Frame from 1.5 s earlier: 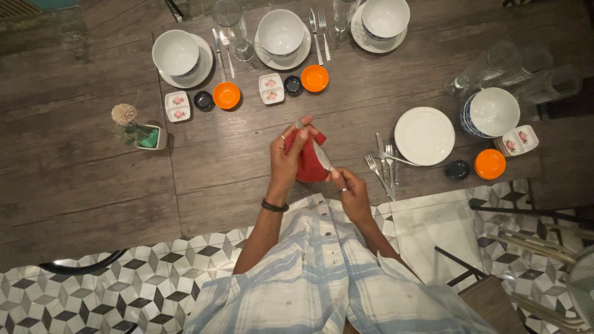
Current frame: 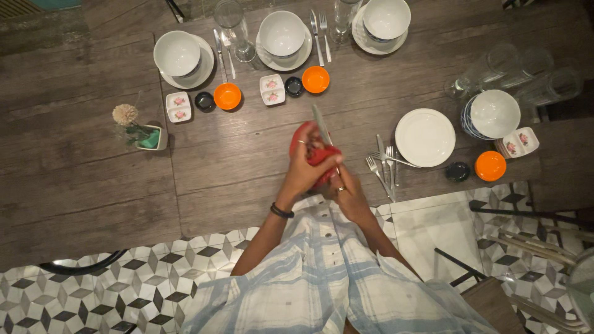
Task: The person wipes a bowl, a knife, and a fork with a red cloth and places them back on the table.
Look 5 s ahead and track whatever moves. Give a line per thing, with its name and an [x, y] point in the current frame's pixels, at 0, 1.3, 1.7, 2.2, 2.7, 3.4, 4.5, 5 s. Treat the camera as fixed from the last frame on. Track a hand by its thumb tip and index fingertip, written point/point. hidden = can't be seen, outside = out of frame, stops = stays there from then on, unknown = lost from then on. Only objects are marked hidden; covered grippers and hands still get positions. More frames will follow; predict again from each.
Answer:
red cloth: [316, 153] [310, 151] [316, 156] [309, 152] [319, 162] [322, 168] stops
silver table knife: [328, 141] [326, 166] [329, 143] [323, 140] [332, 141] [356, 142] [354, 140] [366, 138]
left hand: [340, 159]/[317, 123] [301, 127]/[302, 125] [338, 155]/[328, 136] [328, 149]/[324, 141] [341, 161]/[339, 157] [348, 167]/[349, 158] [337, 156]/[335, 154] [343, 167]/[344, 161]
right hand: [334, 173]/[328, 167] [339, 174]/[323, 184] [332, 176]/[326, 167] [329, 174]/[335, 161] [347, 173]/[337, 166] [356, 143]/[346, 145] [350, 145]/[342, 131] [363, 140]/[357, 127]

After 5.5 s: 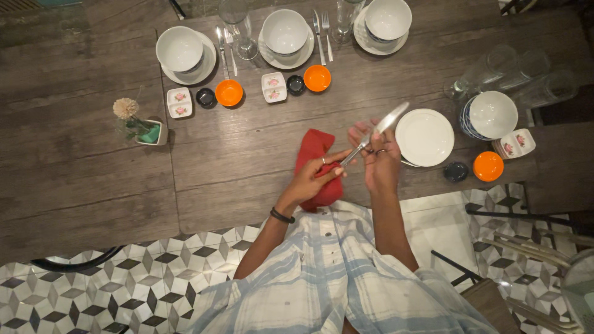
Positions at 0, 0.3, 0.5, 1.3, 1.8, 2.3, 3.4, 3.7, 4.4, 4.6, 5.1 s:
red cloth: [319, 169] [322, 169] [324, 171] [320, 169] [321, 170] [318, 169] [320, 170] [324, 174] [332, 176] [334, 174] [323, 169]
silver table knife: [373, 135] [379, 134] [377, 140] [352, 137] [350, 139] [352, 140] [373, 142] [377, 147] [366, 146] [364, 145] [346, 167]
left hand: [342, 172]/[350, 152] [345, 172]/[349, 159] [349, 176]/[347, 169] [342, 158]/[338, 157] [345, 160]/[338, 158] [342, 161]/[341, 154] [349, 180]/[356, 160] [350, 196]/[361, 168] [355, 200]/[358, 193] [356, 195]/[362, 185] [340, 153]/[343, 142]
right hand: [376, 131]/[374, 119] [386, 131]/[389, 117] [392, 130]/[389, 111] [356, 137]/[344, 126] [352, 141]/[340, 129] [353, 142]/[342, 129] [384, 132]/[374, 121] [392, 125]/[379, 114] [372, 128]/[367, 115] [369, 129]/[362, 116] [348, 149]/[343, 132]

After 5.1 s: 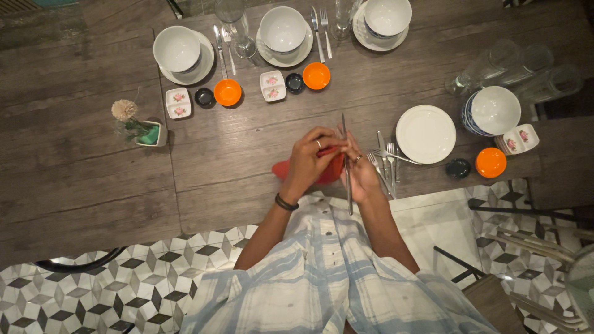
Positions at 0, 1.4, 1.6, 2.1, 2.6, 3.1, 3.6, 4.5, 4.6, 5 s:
red cloth: [323, 167] [320, 161] [316, 158] [317, 153] [327, 134] [354, 142] [381, 117] [408, 115] [406, 115] [409, 119]
silver table knife: [347, 164] [338, 161] [337, 162] [336, 167] [347, 164] [369, 168] [408, 130] [460, 101] [464, 85] [460, 77]
left hand: [341, 151]/[343, 139] [329, 133]/[326, 124] [329, 128]/[323, 125] [325, 122]/[315, 121] [323, 104]/[314, 101] [351, 104]/[351, 111] [410, 141]/[419, 123] [450, 132]/[450, 121] [448, 136]/[447, 127] [449, 109]/[443, 100]
right hand: [348, 146]/[343, 129] [337, 154]/[336, 139] [335, 156]/[335, 143] [339, 158]/[327, 155] [352, 176]/[344, 168] [358, 180]/[363, 164] [406, 165]/[408, 148] [455, 126]/[447, 117] [456, 121]/[449, 112] [446, 116]/[446, 103]

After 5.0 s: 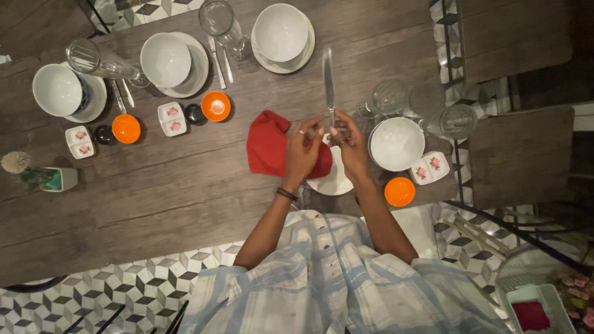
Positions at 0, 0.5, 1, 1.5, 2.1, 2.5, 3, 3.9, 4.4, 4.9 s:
red cloth: [277, 147] [277, 148] [280, 146] [280, 149] [279, 151] [280, 149] [273, 138] [192, 192] [185, 203] [179, 217]
silver table knife: [330, 93] [324, 72] [322, 55] [317, 51] [317, 52] [317, 50] [298, 21] stops
left hand: [322, 131]/[318, 119] [325, 108]/[323, 98] [326, 90]/[322, 80] [320, 92]/[320, 77] [319, 93]/[320, 77] [320, 93]/[319, 80] [295, 94]/[300, 88] [226, 190]/[197, 167] [168, 189]/[145, 168] [171, 188]/[173, 172]
right hand: [330, 131]/[335, 113] [329, 111]/[332, 99] [327, 88]/[329, 79] [326, 84]/[325, 69] [326, 86]/[325, 69] [322, 84]/[327, 69] [322, 129]/[314, 111] [247, 202]/[195, 160] [210, 203]/[198, 167] [213, 194]/[217, 169]

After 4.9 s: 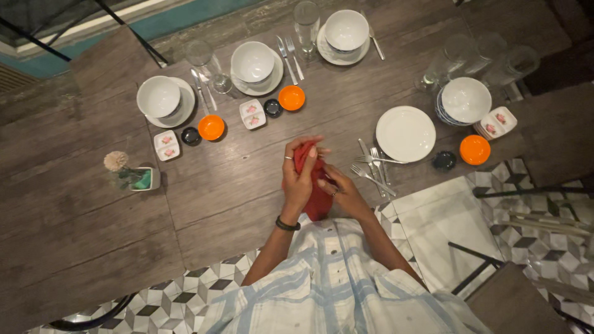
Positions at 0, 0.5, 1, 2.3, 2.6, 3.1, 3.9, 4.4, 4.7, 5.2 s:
red cloth: [314, 184] [319, 193] [317, 191] [317, 185] [316, 187] [296, 181] [293, 172] [296, 177] stops
silver fork: [373, 180] [373, 180] [380, 181] [352, 173] [333, 171] [319, 171] [316, 169] [317, 171] [318, 176] [317, 177]
left hand: [313, 152]/[311, 142] [349, 149]/[345, 156] [366, 175]/[366, 169] [359, 166]/[352, 154] [331, 155]/[324, 149] [312, 154]/[303, 144] [307, 154]/[300, 153] [313, 161]/[308, 157] [309, 158]/[299, 152] [297, 149]/[295, 145]
right hand: [319, 183]/[319, 163] [356, 184]/[354, 169] [380, 191]/[387, 179] [351, 180]/[349, 161] [332, 170]/[327, 161] [318, 170]/[314, 164] [318, 173]/[314, 168] [319, 173]/[314, 166] [319, 176]/[315, 170] [319, 180]/[315, 172]

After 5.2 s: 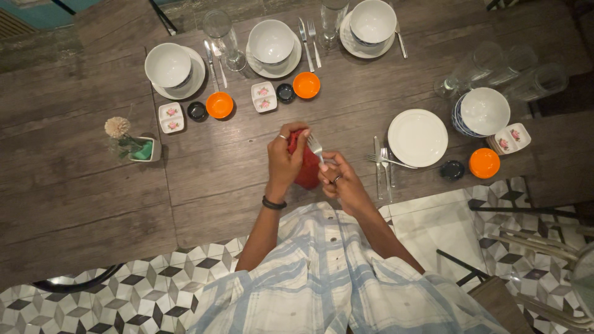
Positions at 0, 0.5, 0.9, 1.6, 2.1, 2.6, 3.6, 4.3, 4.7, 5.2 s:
red cloth: [304, 162] [303, 154] [307, 154] [315, 154] [314, 160] [313, 163] [306, 150] [309, 153] [307, 150] [313, 162]
silver fork: [323, 162] [327, 158] [323, 159] [348, 154] [333, 145] [327, 157] [330, 163] [343, 154] [335, 172] [333, 166]
left hand: [306, 132]/[304, 128] [326, 151]/[320, 142] [319, 136]/[309, 124] [316, 133]/[307, 114] [332, 144]/[328, 138] [318, 137]/[313, 123] [328, 142]/[322, 136] [330, 155]/[330, 145] [331, 155]/[331, 146] [306, 130]/[306, 123]
right hand: [324, 166]/[320, 158] [324, 161]/[323, 155] [324, 163]/[321, 157] [345, 153]/[337, 141] [336, 155]/[330, 138] [331, 164]/[321, 153] [332, 166]/[325, 157] [346, 156]/[339, 140] [334, 164]/[326, 156] [336, 168]/[328, 159]

